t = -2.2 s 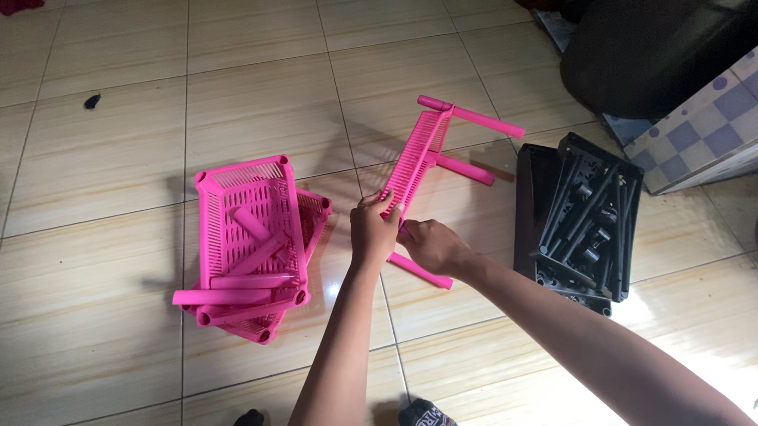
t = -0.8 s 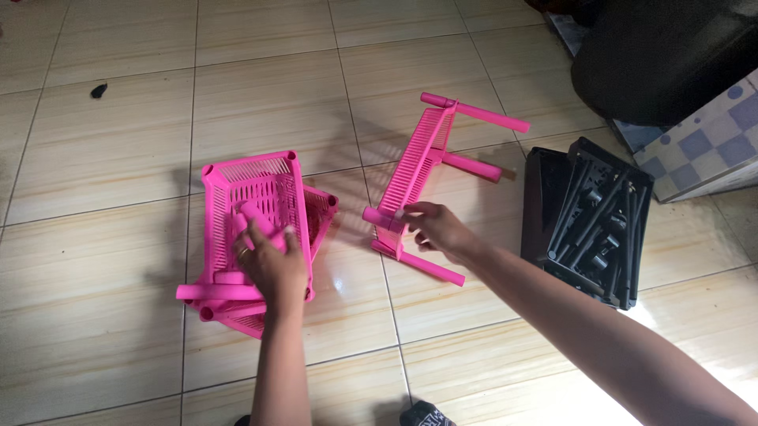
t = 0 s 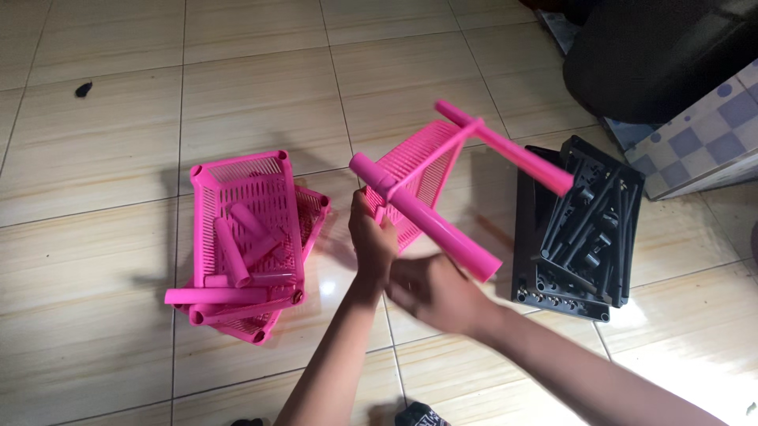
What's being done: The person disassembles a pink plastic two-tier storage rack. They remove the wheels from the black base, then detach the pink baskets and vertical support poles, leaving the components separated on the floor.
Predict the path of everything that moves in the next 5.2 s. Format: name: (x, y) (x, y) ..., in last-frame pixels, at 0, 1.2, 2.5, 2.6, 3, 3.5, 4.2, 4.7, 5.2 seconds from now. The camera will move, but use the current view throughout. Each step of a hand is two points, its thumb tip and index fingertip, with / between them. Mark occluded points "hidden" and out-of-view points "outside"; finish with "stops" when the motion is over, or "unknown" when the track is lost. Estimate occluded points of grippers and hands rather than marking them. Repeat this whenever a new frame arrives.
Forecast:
pink basket with short feet: (411, 183) (419, 169) (417, 165) (416, 166) (414, 158) (418, 155) (412, 165) (408, 170) (414, 161)
pink support pole: (445, 234) (449, 225) (454, 220) (460, 218) (474, 204) (469, 182) (239, 236) (255, 253) (255, 253)
pink support pole: (523, 159) (522, 142) (516, 128) (513, 125) (506, 109) (515, 112) (507, 113) (470, 202) (464, 240)
pink support pole: hidden hidden hidden hidden hidden hidden (472, 192) (475, 112) (493, 107)
left hand: (382, 212)/(374, 192) (400, 192)/(394, 156) (392, 180)/(390, 157) (396, 183)/(392, 161) (395, 180)/(388, 162) (445, 193)/(420, 157) (309, 201)/(261, 180) (413, 207)/(394, 157) (406, 231)/(392, 189)
right hand: (394, 294)/(398, 292) (403, 193)/(409, 214) (400, 184)/(416, 209) (403, 188)/(426, 217) (408, 197)/(428, 185) (443, 147)/(445, 152) (402, 185)/(398, 180) (399, 273)/(404, 252) (402, 223)/(410, 223)

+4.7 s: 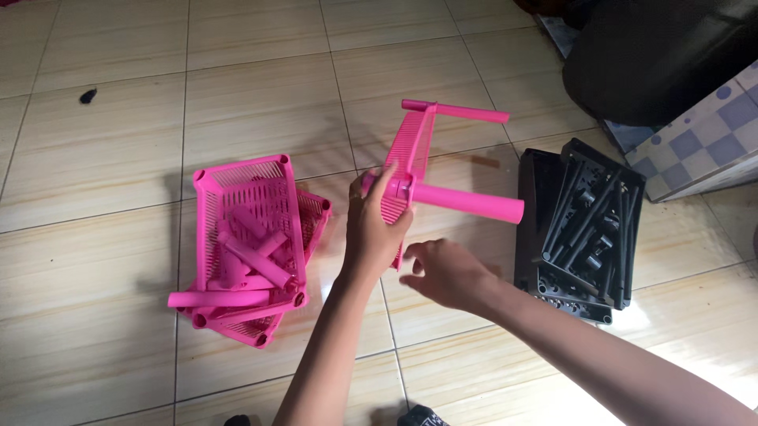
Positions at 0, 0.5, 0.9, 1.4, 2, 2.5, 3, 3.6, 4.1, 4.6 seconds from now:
pink basket with short feet: (406, 172) (412, 162) (421, 162) (421, 161) (421, 163) (421, 161) (416, 161) (410, 167) (416, 168) (413, 174)
pink support pole: (468, 202) (463, 240) (452, 245) (452, 243) (452, 244) (454, 242) (455, 229) (296, 198) (239, 213) (239, 213)
pink support pole: (471, 114) (489, 109) (500, 118) (499, 117) (499, 117) (496, 116) (488, 108) (481, 106) (502, 114) (472, 221)
left hand: (412, 209)/(392, 159) (405, 233)/(391, 191) (405, 235)/(390, 193) (399, 236)/(387, 196) (396, 236)/(387, 194) (400, 236)/(388, 195) (402, 236)/(385, 192) (296, 207)/(287, 201) (354, 186)/(306, 163) (391, 212)/(372, 190)
right hand: (400, 274)/(404, 254) (401, 225)/(409, 224) (405, 221)/(413, 242) (405, 223)/(411, 231) (406, 227)/(408, 235) (402, 224)/(410, 235) (422, 211)/(432, 229) (405, 199)/(403, 200) (389, 236)/(395, 227) (416, 262)/(407, 260)

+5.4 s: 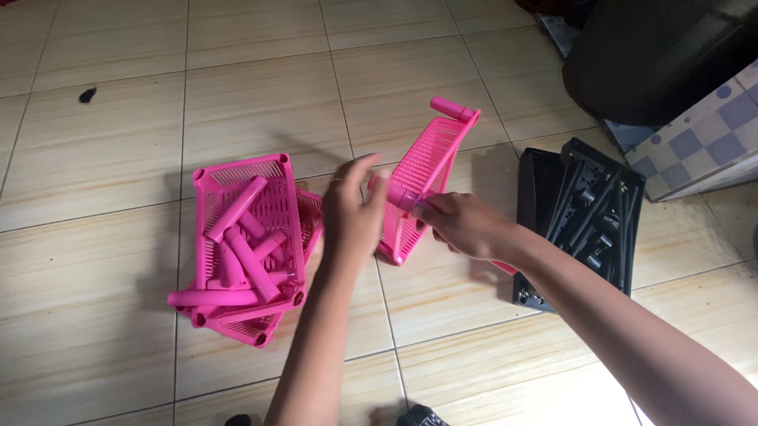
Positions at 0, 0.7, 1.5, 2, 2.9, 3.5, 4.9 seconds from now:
pink basket with short feet: (423, 178) (421, 165) (423, 160) (419, 149) (415, 159) (418, 219) (425, 118)
pink support pole: (468, 240) (461, 220) (465, 220) (479, 192) (266, 221) stops
black tray holding rods and wheels: (591, 219) (591, 219) (591, 219) (591, 219) (591, 219) (591, 219) (542, 209)
left hand: (382, 177)/(375, 164) (403, 174)/(401, 156) (404, 174)/(402, 157) (431, 178)/(399, 148) (393, 241)/(346, 195) (378, 204)/(371, 218) (405, 253)/(396, 239)
right hand: (414, 206)/(424, 229) (405, 187)/(423, 212) (407, 187)/(430, 216) (477, 132)/(445, 164) (411, 225)/(401, 196) (468, 259)/(465, 248) (491, 260)/(494, 243)

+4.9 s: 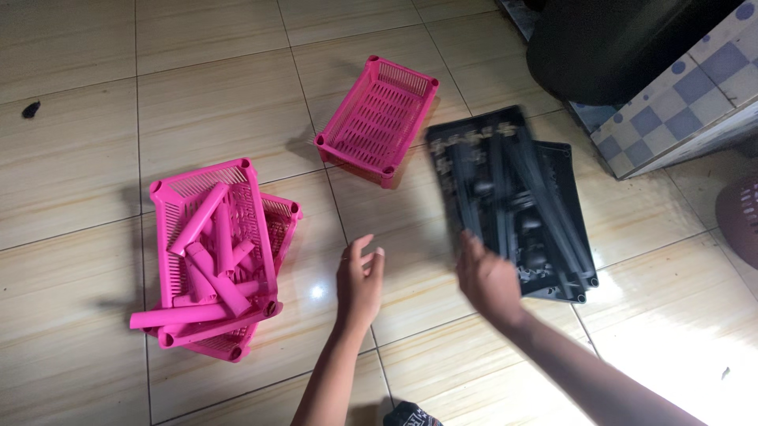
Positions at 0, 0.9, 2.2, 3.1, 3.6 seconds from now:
black tray holding rods and wheels: (503, 201) (419, 290) (497, 264) stops
black perforated tray: (554, 215) (554, 215) (478, 183) (390, 286) (389, 285)
left hand: (378, 252)/(369, 239) (385, 308)/(370, 275) (457, 299)/(443, 273) (350, 281)/(331, 262) (358, 315)/(348, 283)
right hand: (463, 253)/(465, 236) (439, 288)/(440, 271) (454, 252)/(454, 238) (456, 278)/(447, 272) (521, 296)/(542, 279)

